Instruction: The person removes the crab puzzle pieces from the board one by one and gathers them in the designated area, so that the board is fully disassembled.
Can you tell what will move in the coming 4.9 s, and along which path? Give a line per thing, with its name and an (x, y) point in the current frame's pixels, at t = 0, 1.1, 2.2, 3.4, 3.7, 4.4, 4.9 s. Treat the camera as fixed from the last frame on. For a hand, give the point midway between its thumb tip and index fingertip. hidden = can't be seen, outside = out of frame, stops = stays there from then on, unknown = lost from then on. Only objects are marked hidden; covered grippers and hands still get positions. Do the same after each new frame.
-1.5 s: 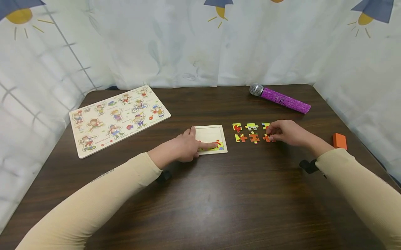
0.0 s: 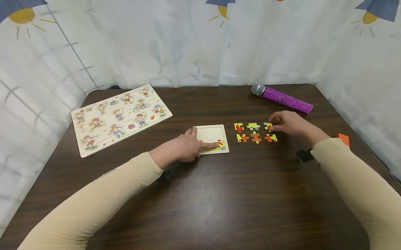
red and yellow striped jigsaw corner piece: hidden hidden (202, 144) (202, 144) (201, 143) (239, 138) (247, 150)
right hand: (265, 125) (250, 125) (217, 140) (196, 141) (195, 143) (231, 138) (239, 151)

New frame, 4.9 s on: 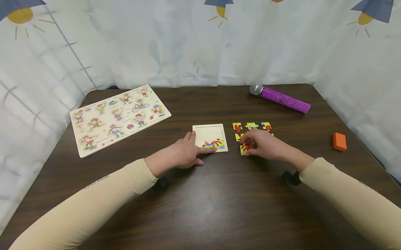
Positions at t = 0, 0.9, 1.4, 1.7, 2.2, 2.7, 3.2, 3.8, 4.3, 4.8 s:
jigsaw edge piece with purple and blue stripes: (209, 145) (209, 145) (209, 145) (209, 145) (209, 145) (209, 144) (210, 145) (210, 144) (232, 137) (257, 143)
right hand: (238, 150) (238, 151) (238, 150) (233, 145) (209, 143) (208, 144) (207, 145) (206, 143) (229, 136) (255, 143)

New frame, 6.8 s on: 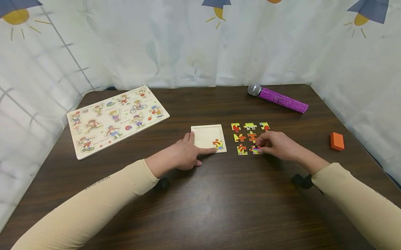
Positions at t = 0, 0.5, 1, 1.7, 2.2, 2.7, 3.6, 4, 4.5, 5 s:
striped jigsaw corner piece with blue patch: (218, 144) (218, 144) (218, 144) (219, 144) (220, 142) (256, 136) (274, 149) stops
right hand: (253, 150) (243, 145) (211, 146) (212, 145) (216, 141) (254, 135) (269, 146) stops

